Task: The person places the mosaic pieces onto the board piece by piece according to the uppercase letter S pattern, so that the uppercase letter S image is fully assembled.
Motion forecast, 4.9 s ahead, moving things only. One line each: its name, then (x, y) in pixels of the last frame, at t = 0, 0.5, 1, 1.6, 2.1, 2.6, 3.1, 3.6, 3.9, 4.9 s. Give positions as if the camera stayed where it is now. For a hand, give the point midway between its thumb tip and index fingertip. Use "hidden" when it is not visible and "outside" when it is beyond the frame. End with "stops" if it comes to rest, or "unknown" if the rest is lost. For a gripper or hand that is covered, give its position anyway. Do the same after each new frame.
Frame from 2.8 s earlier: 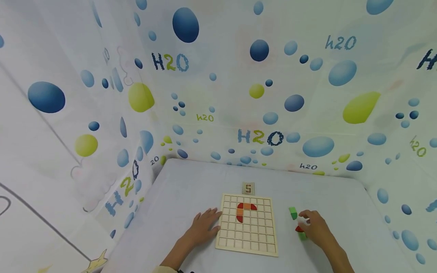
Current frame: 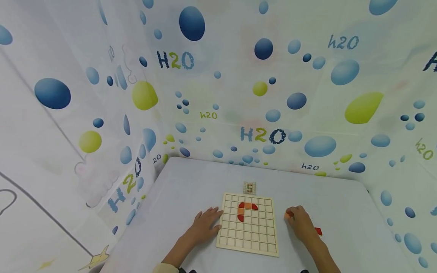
orange square mosaic tile: (287, 216) (252, 216) (248, 220) stops
dark green quarter-circle mosaic tile: (295, 216) (295, 216) (295, 216) (295, 216) (295, 216) (296, 215) (296, 213) (295, 215) (294, 215) (259, 220)
right hand: (281, 216) (245, 216) (240, 222) (241, 222) (245, 221) (288, 211) (288, 214) (289, 215) (288, 217) (251, 221)

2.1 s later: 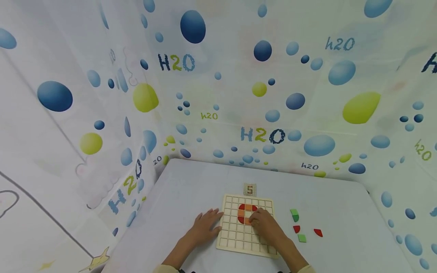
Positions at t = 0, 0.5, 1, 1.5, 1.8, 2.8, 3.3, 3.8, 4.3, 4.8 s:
dark green quarter-circle mosaic tile: (296, 218) (296, 216) (297, 214) (296, 216) (295, 216) (259, 221) (258, 221) stops
right hand: (246, 222) (288, 212) (289, 215) (289, 216) (288, 218) (251, 222) (249, 224) (250, 225) (254, 220) (280, 210)

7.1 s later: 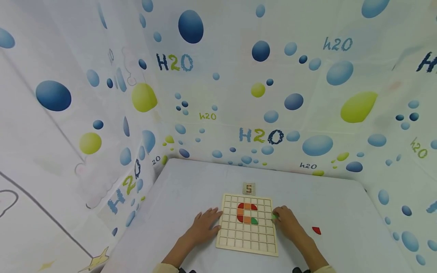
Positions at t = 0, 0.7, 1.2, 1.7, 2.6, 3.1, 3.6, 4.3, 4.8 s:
light green square mosaic tile: (274, 216) (255, 227) stops
red quarter-circle mosaic tile: (295, 227) (295, 227) (295, 227) (295, 227) (296, 227) (294, 226) (286, 229) (261, 231) (255, 236)
right hand: (268, 218) (248, 231) (248, 231) (251, 231) (288, 229) (285, 229) (277, 231) (254, 234) (246, 239)

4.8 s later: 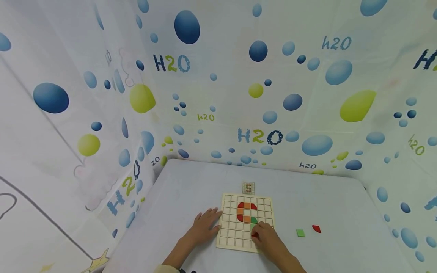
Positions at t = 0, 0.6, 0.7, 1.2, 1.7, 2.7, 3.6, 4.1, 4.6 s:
light green square mosaic tile: (300, 233) (300, 233) (300, 233) (300, 233) (300, 233) (299, 233) (295, 232) (273, 226) (253, 230)
right hand: (246, 238) (248, 237) (248, 237) (250, 237) (273, 229) (291, 233) (286, 233) (265, 227) (242, 235)

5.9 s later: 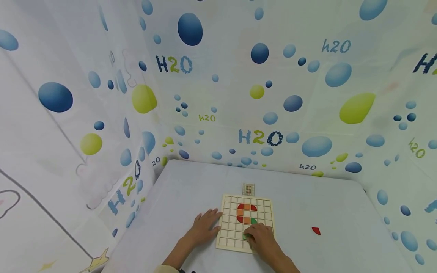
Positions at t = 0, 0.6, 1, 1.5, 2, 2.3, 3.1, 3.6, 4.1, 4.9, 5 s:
red quarter-circle mosaic tile: (316, 231) (316, 231) (316, 231) (316, 228) (311, 227) (303, 226) (276, 224) (254, 226) (240, 231) stops
right hand: (240, 237) (248, 233) (283, 222) (310, 228) (303, 229) (296, 229) (268, 225) (245, 229) (231, 234) stops

